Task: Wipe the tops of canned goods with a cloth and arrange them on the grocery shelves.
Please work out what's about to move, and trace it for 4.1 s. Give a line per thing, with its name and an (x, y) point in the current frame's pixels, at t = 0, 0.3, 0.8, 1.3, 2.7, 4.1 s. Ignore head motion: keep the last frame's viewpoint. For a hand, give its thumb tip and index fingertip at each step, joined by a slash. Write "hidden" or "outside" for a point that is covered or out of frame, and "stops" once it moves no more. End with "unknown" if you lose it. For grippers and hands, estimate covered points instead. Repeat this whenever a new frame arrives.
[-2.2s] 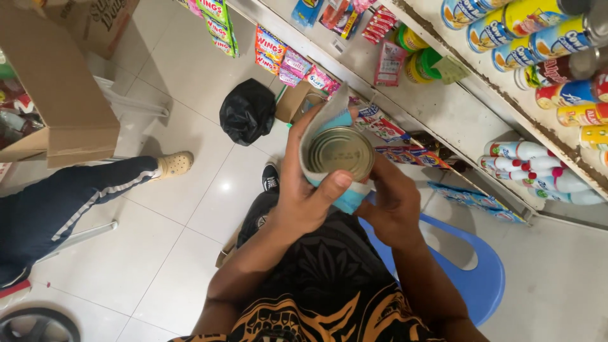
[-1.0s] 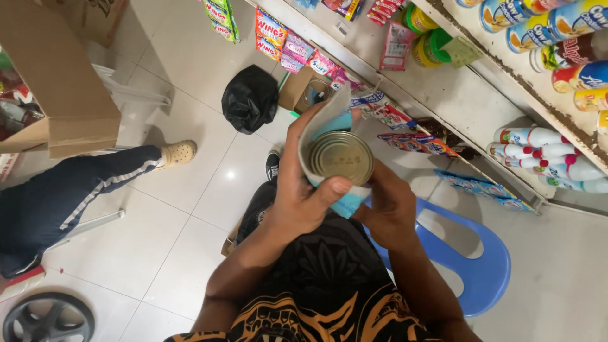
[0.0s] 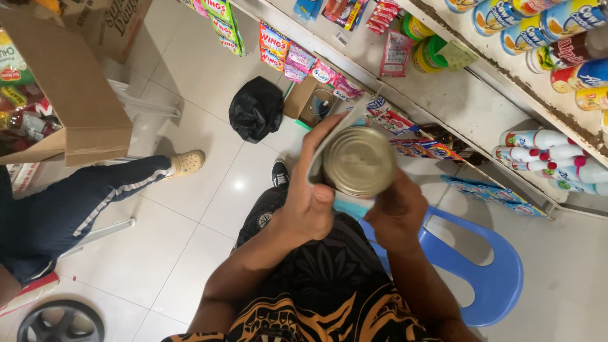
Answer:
beef loaf can with orange label: (358, 164) (344, 173) (358, 169) (360, 172) (379, 164) (375, 195)
blue and grey cloth: (321, 157) (329, 154) (333, 152) (342, 135) (353, 169) (349, 192)
left hand: (318, 190)/(339, 110) (311, 186)/(347, 123) (317, 183)/(351, 119) (322, 185)/(339, 119) (391, 204)/(364, 125) (389, 259)/(384, 148)
right hand: (353, 211)/(376, 164) (343, 215)/(361, 163) (351, 214)/(370, 166) (354, 214)/(378, 160) (371, 208)/(382, 173) (390, 208)/(370, 157)

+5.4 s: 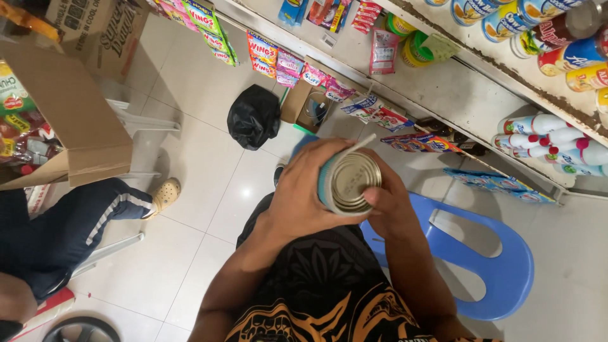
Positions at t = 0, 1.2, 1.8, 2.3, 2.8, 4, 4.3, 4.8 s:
beef loaf can with orange label: (352, 181) (348, 218) (344, 205) (341, 185) (357, 197) (350, 185) (354, 190) (358, 187)
blue and grey cloth: (326, 182) (326, 214) (322, 201) (318, 184) (328, 199) (327, 162) (333, 170) (330, 175)
left hand: (375, 212)/(348, 143) (365, 265)/(374, 185) (367, 252)/(369, 170) (372, 222)/(357, 144) (374, 241)/(371, 160) (321, 234)/(333, 128) (321, 266)/(338, 145) (307, 229)/(335, 127)
right hand: (364, 191)/(348, 156) (353, 216)/(338, 190) (342, 216)/(331, 187) (336, 203)/(334, 161) (373, 196)/(350, 172) (385, 192)/(357, 147) (394, 201)/(353, 153) (387, 200)/(359, 149)

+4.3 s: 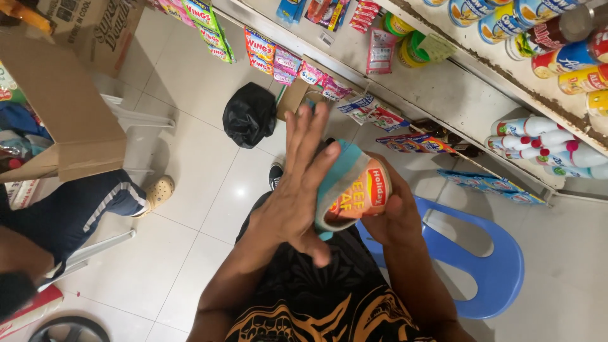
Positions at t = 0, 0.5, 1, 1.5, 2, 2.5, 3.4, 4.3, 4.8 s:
beef loaf can with orange label: (357, 192) (361, 189) (358, 190) (359, 178) (361, 179) (355, 184) (367, 179) (340, 173) (349, 163)
blue and grey cloth: (337, 171) (335, 177) (321, 199) (326, 198) (331, 196) (333, 216) (340, 172) (320, 201) (335, 185)
left hand: (324, 268)/(342, 146) (311, 231)/(340, 129) (301, 179)/(347, 117) (303, 164)/(352, 137) (316, 157)/(352, 142) (339, 199)/(368, 136) (332, 185)/(348, 114) (300, 167)/(339, 125) (371, 194)/(359, 120)
right hand: (397, 203)/(355, 155) (389, 202)/(361, 151) (367, 226)/(378, 149) (371, 213)/(396, 147) (359, 207)/(393, 145) (331, 217)/(387, 148) (345, 213)/(398, 148) (345, 201)/(368, 149) (376, 170)/(364, 142)

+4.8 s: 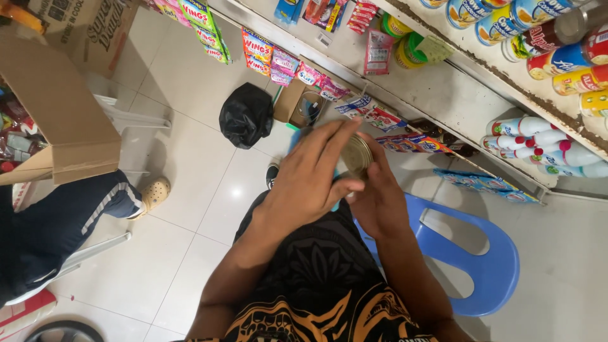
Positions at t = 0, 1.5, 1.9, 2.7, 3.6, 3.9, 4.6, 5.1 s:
beef loaf can with orange label: (348, 160) (361, 165) (354, 169) (351, 177) (345, 174) (349, 182) (334, 179) (328, 176)
blue and grey cloth: (334, 181) (338, 174) (329, 171) (329, 181) (319, 174) (315, 167) (312, 168) (308, 165)
left hand: (370, 190)/(357, 116) (371, 199)/(359, 124) (371, 199)/(350, 124) (370, 202)/(357, 136) (362, 195)/(348, 131) (355, 188)/(339, 133) (348, 202)/(331, 137) (349, 201)/(330, 136)
right hand: (374, 167)/(362, 138) (375, 171)/(369, 143) (364, 177)/(368, 146) (364, 181)/(360, 139) (358, 184)/(363, 132) (374, 199)/(361, 135) (351, 184)/(351, 131) (343, 176)/(341, 135)

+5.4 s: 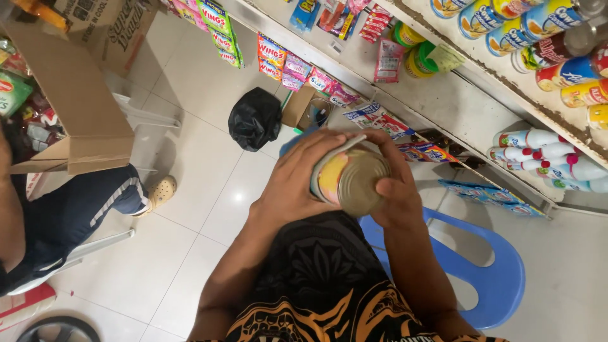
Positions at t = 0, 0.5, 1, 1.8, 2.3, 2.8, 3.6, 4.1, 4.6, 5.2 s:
beef loaf can with orange label: (354, 181) (360, 172) (354, 167) (346, 176) (350, 185) (346, 187) (348, 184) (358, 176) (357, 176) (359, 164)
blue and grey cloth: (321, 165) (329, 155) (332, 149) (330, 152) (333, 168) (328, 175) (336, 168) (336, 171) (334, 173) (339, 169)
left hand: (354, 205)/(340, 137) (370, 193)/(353, 127) (372, 188)/(351, 121) (364, 192)/(353, 129) (376, 209)/(361, 143) (372, 204)/(364, 153) (360, 176)/(365, 147) (373, 209)/(362, 139) (376, 199)/(357, 134) (374, 205)/(360, 122)
right hand: (376, 186)/(361, 132) (382, 176)/(372, 127) (365, 176)/(370, 124) (363, 184)/(365, 128) (370, 188)/(368, 131) (378, 199)/(361, 140) (368, 188)/(361, 143) (385, 176)/(364, 141) (383, 174)/(364, 140) (382, 162)/(364, 142)

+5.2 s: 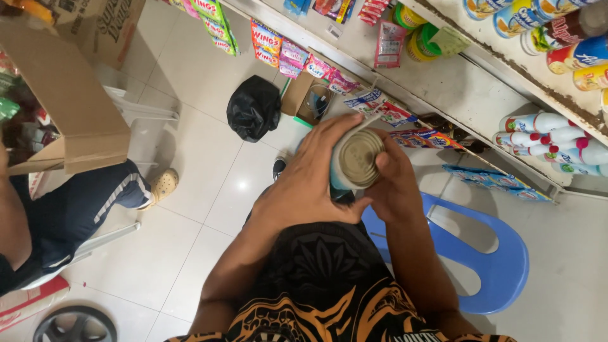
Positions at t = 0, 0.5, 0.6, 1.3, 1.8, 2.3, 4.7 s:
beef loaf can with orange label: (358, 160) (360, 162) (362, 161) (356, 166) (354, 169) (352, 169) (345, 170)
blue and grey cloth: (337, 166) (337, 168) (337, 166) (331, 165) (328, 167) (326, 167) (315, 169)
left hand: (374, 202)/(358, 117) (358, 197)/(355, 118) (363, 201)/(360, 119) (378, 191)/(358, 125) (379, 194)/(357, 128) (379, 192)/(349, 126) (370, 197)/(340, 131)
right hand: (382, 157)/(363, 135) (384, 159)/(364, 137) (386, 160)/(365, 136) (376, 163)/(365, 140) (375, 177)/(362, 139) (369, 175)/(358, 137) unknown

